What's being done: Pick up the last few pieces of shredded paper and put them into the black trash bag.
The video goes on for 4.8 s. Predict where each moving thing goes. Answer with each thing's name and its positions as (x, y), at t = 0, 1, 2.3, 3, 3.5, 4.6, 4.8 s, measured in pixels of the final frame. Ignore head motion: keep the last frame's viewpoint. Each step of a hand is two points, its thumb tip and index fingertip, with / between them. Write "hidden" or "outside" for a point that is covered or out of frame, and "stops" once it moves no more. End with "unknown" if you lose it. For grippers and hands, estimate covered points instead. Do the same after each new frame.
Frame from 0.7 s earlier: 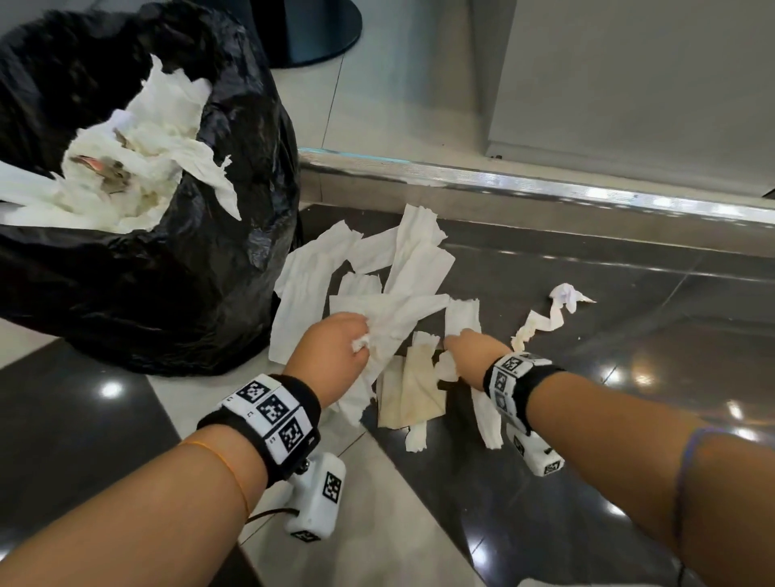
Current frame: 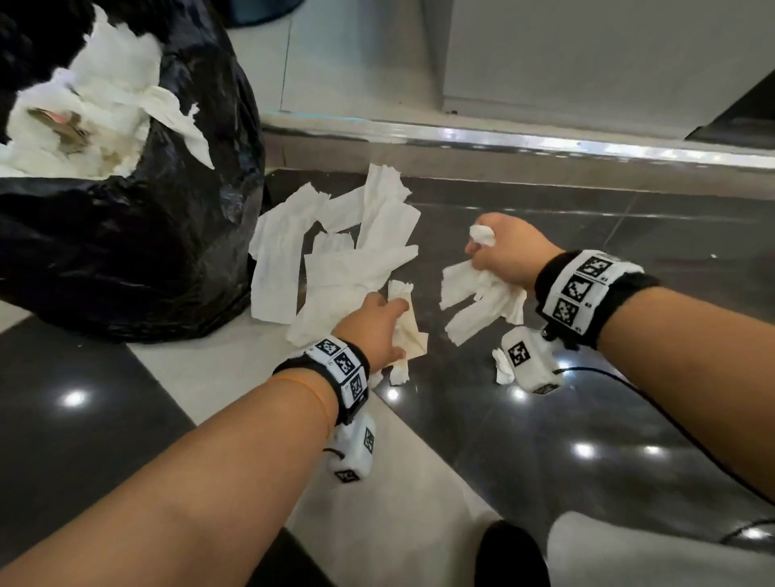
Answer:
narrow white paper strip: (482, 294) (496, 274) (436, 252) outside outside hidden hidden
beige folded paper piece: (406, 333) (401, 340) (327, 225) (64, 106) hidden hidden hidden
small twisted paper scrap: hidden (524, 242) (427, 182) outside outside hidden hidden
left hand: (402, 352)/(406, 307) (388, 340)/(394, 343) (332, 242)/(314, 240) (48, 133)/(34, 84) outside outside outside
right hand: (475, 254)/(469, 249) (491, 289)/(495, 248) (412, 203)/(423, 209) outside outside (114, 169)/(125, 133) outside

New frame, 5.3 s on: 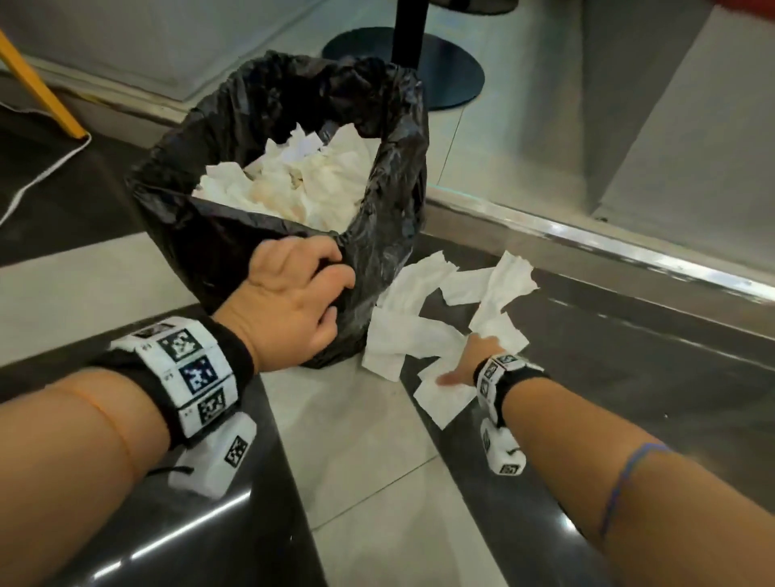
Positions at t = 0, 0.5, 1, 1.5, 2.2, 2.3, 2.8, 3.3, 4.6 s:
wide white paper strip: (460, 378) (474, 365) (559, 417) (540, 397) (483, 323) (479, 325) (489, 362) (490, 275) hidden
long white paper strip: (400, 309) (400, 309) (411, 298) (412, 293) (417, 361) (415, 360) (401, 365) (308, 70) hidden
short white paper piece: (465, 286) (465, 286) (465, 286) (465, 286) (465, 286) (465, 286) (482, 310) (516, 242) hidden
creased white paper strip: (504, 287) (504, 287) (504, 287) (504, 287) (514, 275) (512, 277) (485, 337) (529, 232) hidden
left hand: (330, 310)/(344, 279) (389, 379)/(400, 363) (388, 356)/(403, 334) (403, 345)/(405, 337) (402, 359)/(404, 360) (401, 362)/(403, 361) (422, 372)/(392, 370) (299, 91)/(305, 53) (2, 353)/(43, 310)
right hand: (434, 382)/(475, 346) (478, 354)/(472, 357) (543, 364)/(551, 360) (514, 336)/(528, 343) (470, 298)/(481, 270) (464, 306)/(471, 279) (480, 312)/(492, 313) (521, 246)/(519, 235) (293, 193)/(298, 168)

